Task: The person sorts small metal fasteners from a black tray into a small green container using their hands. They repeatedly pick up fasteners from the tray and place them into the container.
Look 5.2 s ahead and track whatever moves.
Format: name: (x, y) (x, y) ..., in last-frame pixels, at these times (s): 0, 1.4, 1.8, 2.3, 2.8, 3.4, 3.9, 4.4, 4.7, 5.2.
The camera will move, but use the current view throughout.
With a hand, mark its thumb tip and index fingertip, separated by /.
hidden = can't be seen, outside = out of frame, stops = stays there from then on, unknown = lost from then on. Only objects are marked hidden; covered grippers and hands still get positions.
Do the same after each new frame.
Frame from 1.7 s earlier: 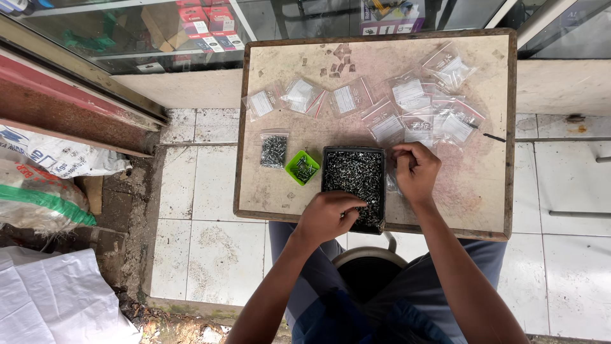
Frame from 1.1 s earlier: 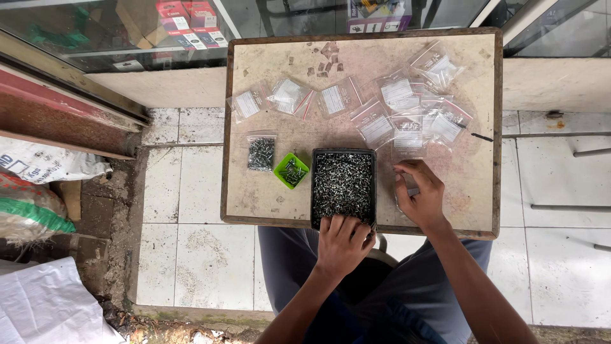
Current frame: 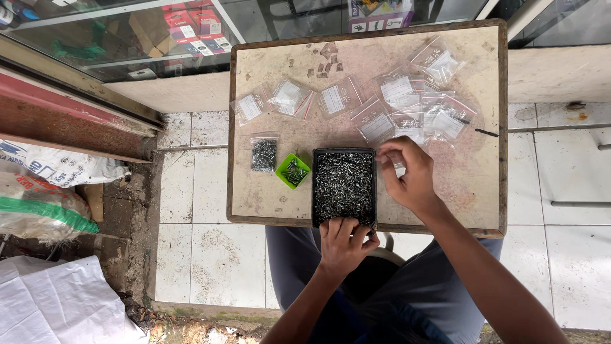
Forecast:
left hand: (368, 230)/(365, 234) (360, 231)/(364, 233) (361, 237)/(358, 238) (339, 235)/(339, 232) (360, 218)/(356, 212) (355, 212)/(351, 207) (356, 208)/(356, 197) (354, 189)/(353, 190) (357, 192)/(355, 189) (310, 180)/(307, 183)
right hand: (385, 155)/(381, 148) (377, 236)/(374, 233) (383, 244)/(373, 232) (382, 256)/(373, 231) (383, 260)/(370, 231) (384, 261)/(371, 231) (385, 259)/(372, 231) (378, 255)/(371, 231) stops

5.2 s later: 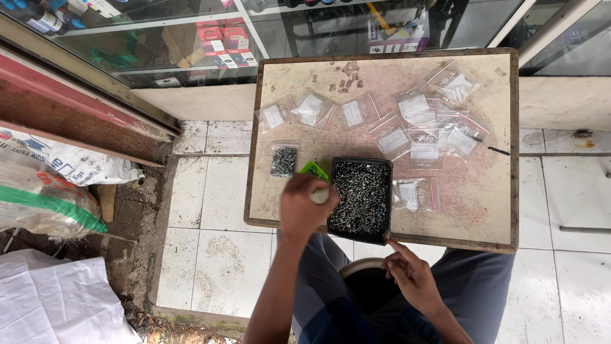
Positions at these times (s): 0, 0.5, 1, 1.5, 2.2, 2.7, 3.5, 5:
left hand: (332, 187)/(329, 189) (293, 181)/(293, 181) (252, 179)/(265, 200) (258, 179)/(266, 199) (261, 181)/(268, 199) (352, 230)/(353, 242) (370, 237)/(371, 238) (367, 246)/(359, 237)
right hand: (392, 264)/(386, 241) (402, 265)/(395, 247) (390, 203)/(385, 183) (367, 202)/(347, 194) (379, 192)/(365, 177) (387, 244)/(382, 239) (385, 249)/(385, 229) (382, 249)/(387, 235)

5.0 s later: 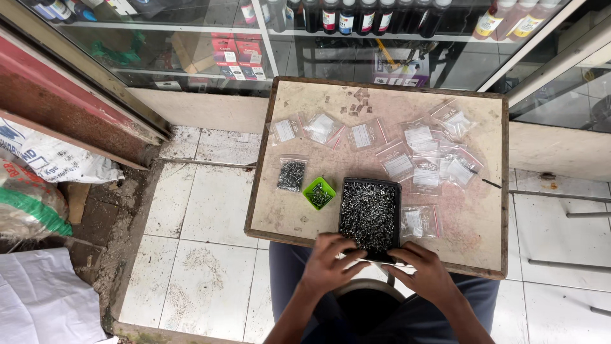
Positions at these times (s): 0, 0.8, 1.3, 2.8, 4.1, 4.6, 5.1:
left hand: (371, 264)/(364, 254) (302, 201)/(303, 222) stops
right hand: (383, 268)/(388, 255) (379, 224)/(361, 201) (355, 222)/(347, 220) (360, 218)/(359, 219) (388, 243)/(368, 245) (399, 202)/(378, 190) (385, 244)/(355, 226)

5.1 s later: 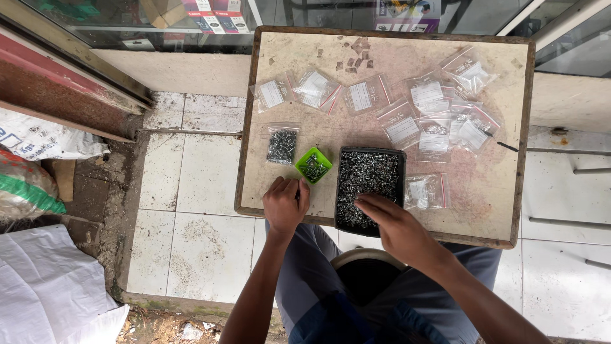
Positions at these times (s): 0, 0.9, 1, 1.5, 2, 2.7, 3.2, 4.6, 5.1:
right hand: (387, 220)/(354, 201) (398, 202)/(369, 186) (389, 224)/(356, 213) (395, 196)/(370, 183) (378, 185)/(367, 176) (351, 215)/(354, 218) (357, 216)/(357, 215) (396, 195)/(377, 171) (367, 206)/(354, 199)

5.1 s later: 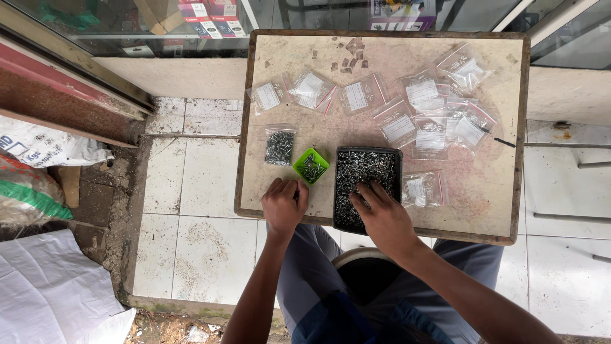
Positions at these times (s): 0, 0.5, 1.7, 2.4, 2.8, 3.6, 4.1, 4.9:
left hand: (298, 178)/(298, 199) (297, 179)/(297, 199) (298, 178)/(298, 198) (317, 185)/(305, 176) (313, 188)/(312, 186) stops
right hand: (365, 206)/(352, 199) (391, 179)/(378, 169) (372, 176)/(362, 175) (364, 176)/(360, 175) (367, 175)/(361, 169) (362, 185)/(355, 170) (371, 211)/(346, 193) (352, 200)/(350, 195)

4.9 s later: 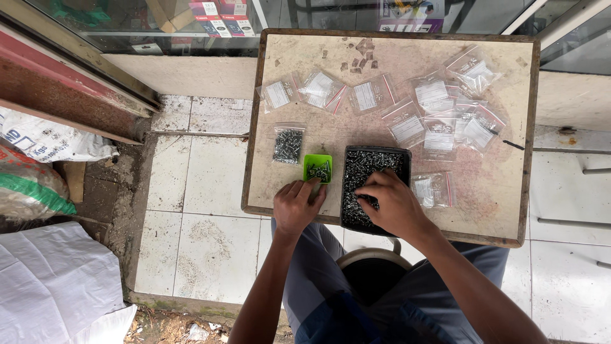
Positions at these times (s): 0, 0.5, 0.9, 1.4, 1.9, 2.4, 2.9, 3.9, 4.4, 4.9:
right hand: (360, 200)/(357, 194) (399, 176)/(394, 172) (409, 175)/(398, 158) (384, 215)/(361, 199) (378, 180)/(368, 177) (400, 174)/(389, 164) (399, 179)/(382, 170) (386, 192)/(367, 184) (359, 213)/(354, 210) (388, 194)/(365, 190)

